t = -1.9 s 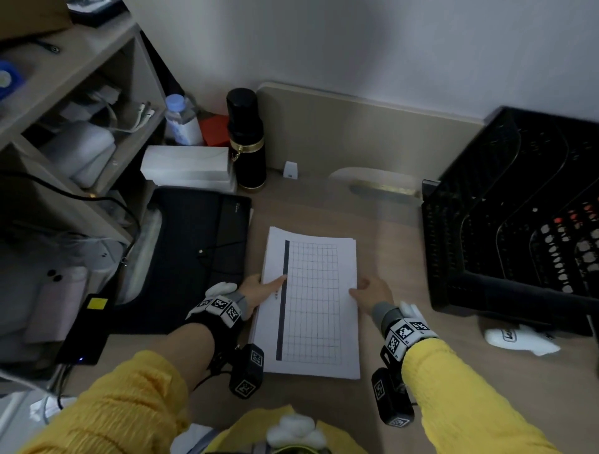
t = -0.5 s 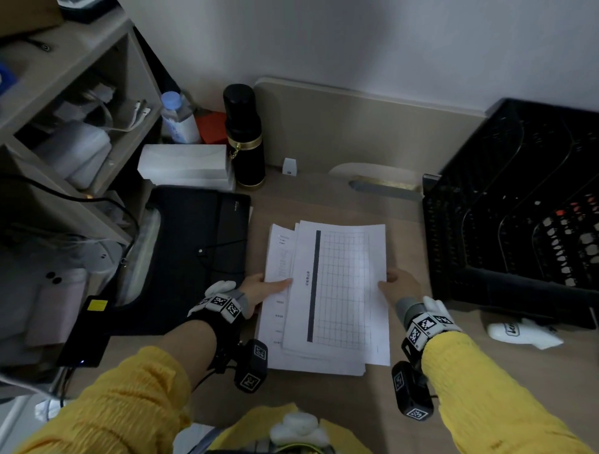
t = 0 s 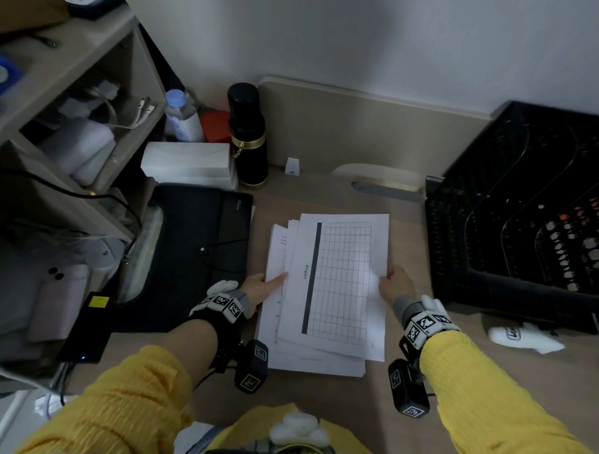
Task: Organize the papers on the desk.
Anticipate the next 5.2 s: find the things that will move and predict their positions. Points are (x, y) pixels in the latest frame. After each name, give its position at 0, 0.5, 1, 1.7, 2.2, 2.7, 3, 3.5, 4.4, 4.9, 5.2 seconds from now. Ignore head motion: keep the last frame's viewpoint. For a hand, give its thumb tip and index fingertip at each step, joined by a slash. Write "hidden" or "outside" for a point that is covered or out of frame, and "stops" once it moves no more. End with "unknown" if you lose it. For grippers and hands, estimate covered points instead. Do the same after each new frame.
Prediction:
stack of papers: (304, 301) (304, 302) (299, 300) (299, 300) (283, 247) (277, 267) (272, 267) (278, 265) (283, 271) (279, 276) (280, 278)
grid table sheets with dark stripe: (337, 284) (338, 285) (347, 286) (341, 289) (392, 264) (340, 226) (321, 209) (301, 189) stops
printed form sheets: hidden hidden (283, 297) (278, 298) (284, 247) (278, 267) (272, 268) (278, 266) (283, 271) (302, 271) (311, 272)
left hand: (287, 274)/(279, 280) (291, 289)/(282, 282) (283, 273)/(280, 275) (285, 277)/(285, 279) (253, 237)/(257, 237) (249, 253)/(254, 256) (246, 253)/(251, 256) (250, 252)/(256, 253) (256, 257)/(260, 259) (256, 248)/(259, 257) (249, 234)/(261, 257)
right hand: (386, 279)/(387, 276) (386, 274)/(386, 271) (388, 272)/(392, 267) (380, 286)/(380, 269) (428, 262)/(432, 253) (370, 239)/(372, 228) (340, 231)/(344, 218) (328, 226)/(333, 223) (317, 253)/(315, 249) (341, 250)/(337, 253) (351, 253)/(351, 257)

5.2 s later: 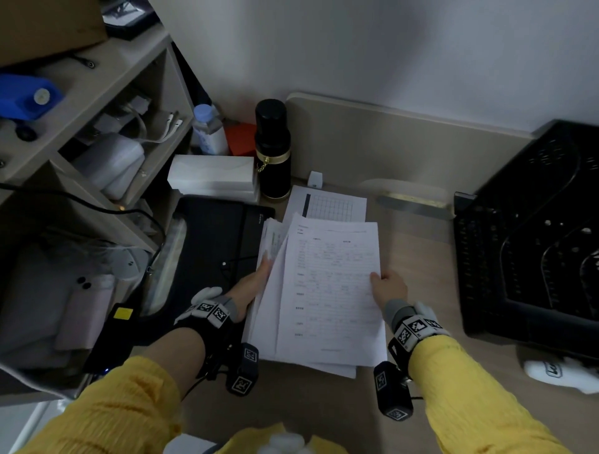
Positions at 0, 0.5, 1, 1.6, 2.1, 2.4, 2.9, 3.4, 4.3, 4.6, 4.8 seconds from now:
stack of papers: (301, 298) (305, 300) (304, 297) (296, 282) (288, 259) (291, 260) (290, 266) (293, 292) (301, 292) (315, 311) (321, 323)
printed form sheets: (332, 290) (329, 296) (324, 297) (361, 289) (386, 262) (371, 246) (348, 230) (323, 232) stops
notes with colored highlights: hidden hidden hidden (289, 281) (288, 259) (291, 260) (290, 266) (293, 292) (301, 292) (315, 311) (321, 323)
left hand: (272, 252)/(282, 274) (285, 280)/(281, 277) (283, 272)/(282, 275) (276, 262)/(277, 263) (252, 247)/(258, 247) (257, 248)/(265, 249) (258, 251)/(265, 252) (265, 268)/(270, 271) (272, 273)/(276, 273) (289, 290)/(290, 289) (298, 301)/(296, 299)
right hand: (376, 273)/(374, 277) (362, 283)/(365, 280) (362, 284)/(358, 276) (409, 279)/(408, 266) (426, 259)/(425, 247) (396, 247)/(398, 239) (360, 250)/(364, 245) (353, 265)/(359, 260) (349, 258)/(349, 261) (357, 284)/(364, 262) (364, 299)/(372, 269)

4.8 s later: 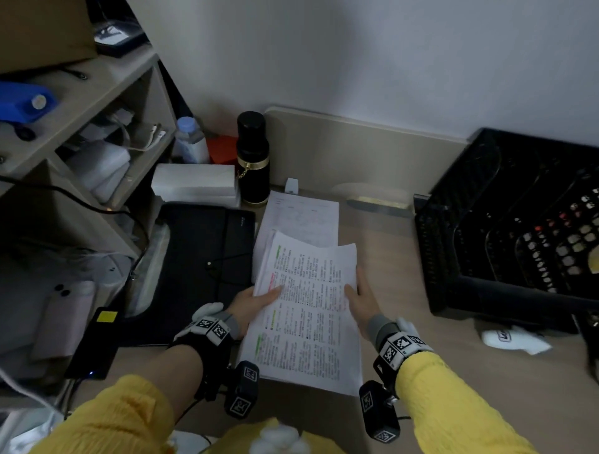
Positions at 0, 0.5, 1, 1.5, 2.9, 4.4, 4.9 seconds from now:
stack of papers: (305, 311) (317, 318) (312, 319) (304, 318) (305, 270) (314, 280) (295, 295)
notes with colored highlights: (305, 311) (332, 318) (349, 309) (358, 310) (405, 234) (425, 235) (425, 235)
densely printed gray sheet: hidden hidden hidden (293, 304) (310, 266) (317, 279) (344, 280)
left hand: (283, 290)/(281, 292) (298, 295)/(295, 296) (289, 281)/(290, 293) (291, 296)/(288, 296) (277, 259)/(276, 260) (285, 269)/(283, 271) (280, 274)/(278, 277)
right hand: (343, 285)/(348, 258) (357, 295)/(359, 269) (375, 293)/(377, 289) (386, 315)/(384, 312) (359, 277)/(366, 266) (348, 274)/(347, 264) (378, 276)/(381, 267)

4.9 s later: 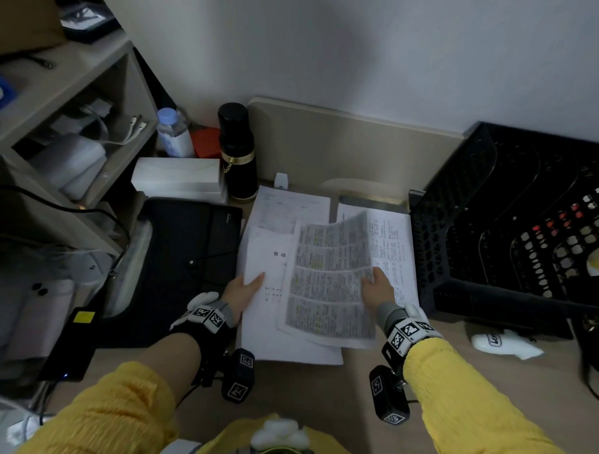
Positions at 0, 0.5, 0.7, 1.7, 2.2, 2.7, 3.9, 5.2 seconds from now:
stack of papers: (279, 295) (285, 290) (288, 276) (284, 270) (285, 294) (279, 301) (261, 310) (245, 253)
densely printed gray sheet: (329, 281) (350, 273) (368, 251) (373, 255) stops
contract with title page: (273, 292) (286, 288) (289, 273) (286, 268) (281, 305) (268, 311) (309, 320) (335, 339)
certificate sheet with short text: hidden hidden hidden hidden hidden hidden (251, 300) (245, 253)
left hand: (263, 274)/(263, 276) (262, 271)/(263, 275) (261, 262)/(261, 266) (254, 258)/(255, 260) (254, 278)/(255, 279) (248, 282)/(248, 284) (255, 295)/(249, 292) (211, 254)/(212, 252)
right hand: (364, 276)/(369, 267) (391, 274)/(389, 271) (411, 252)/(413, 247) (367, 278)/(362, 288) (323, 291)/(325, 270) (319, 292)/(315, 290) (352, 317)/(354, 305) (362, 315)/(365, 313)

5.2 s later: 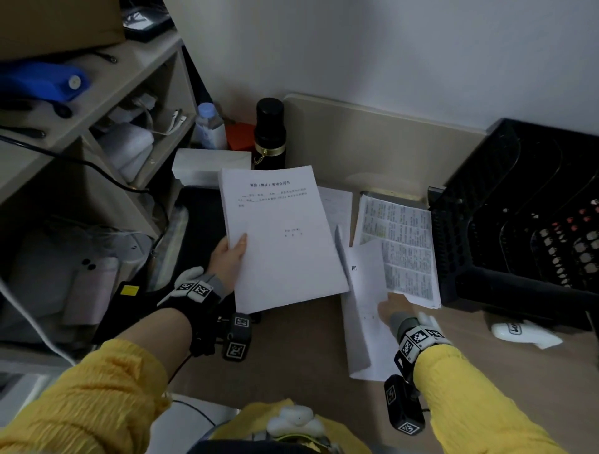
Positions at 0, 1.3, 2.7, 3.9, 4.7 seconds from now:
stack of papers: (279, 236) (303, 255) (303, 269) (302, 284) (290, 298)
contract with title page: (370, 309) (285, 366) stops
certificate sheet with short text: (279, 236) (303, 255) (303, 269) (306, 285) (320, 295)
left hand: (248, 235)/(248, 234) (271, 250)/(272, 246) (273, 258)/(271, 256) (279, 265)/(279, 263) (268, 264)/(270, 270)
right hand: (386, 299)/(388, 299) (364, 318)/(362, 323) (350, 278)/(351, 262) (356, 271)/(355, 284) (370, 284)/(369, 291)

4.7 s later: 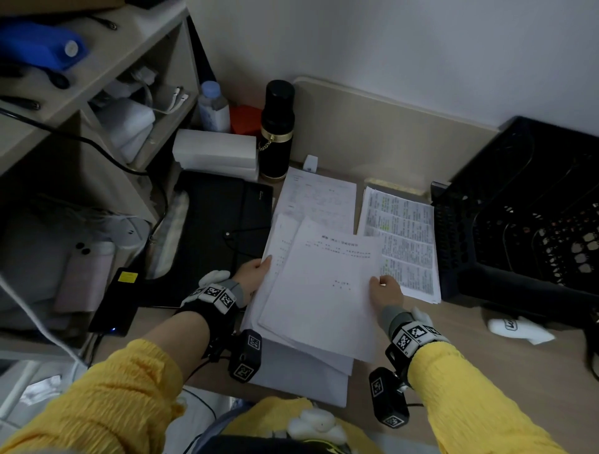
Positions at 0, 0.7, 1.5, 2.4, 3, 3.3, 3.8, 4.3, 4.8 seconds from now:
stack of papers: (295, 290) (299, 290) (299, 226) (305, 240) (310, 268) (309, 265) (310, 269) (304, 278) (291, 278)
certificate sheet with short text: (325, 287) (332, 285) (412, 282) (303, 356) (311, 368) stops
sheets with typed paragraphs: hidden hidden (299, 226) (305, 240) (310, 268) (309, 265) (320, 263) (329, 278) (336, 292)
left hand: (273, 254)/(275, 261) (286, 268)/(280, 270) (269, 224)/(271, 226) (273, 238)/(276, 240) (285, 256)/(285, 258) (283, 254)/(282, 256) (278, 240)/(283, 251) (274, 240)/(270, 258) (283, 268)/(276, 261)
right hand: (375, 278)/(373, 284) (358, 289)/(357, 296) (426, 291)/(429, 289) (340, 313)/(341, 322) (352, 266)/(362, 256) (350, 266)/(352, 255) (363, 264)/(359, 262) (370, 280)/(365, 278) (364, 297)/(382, 293)

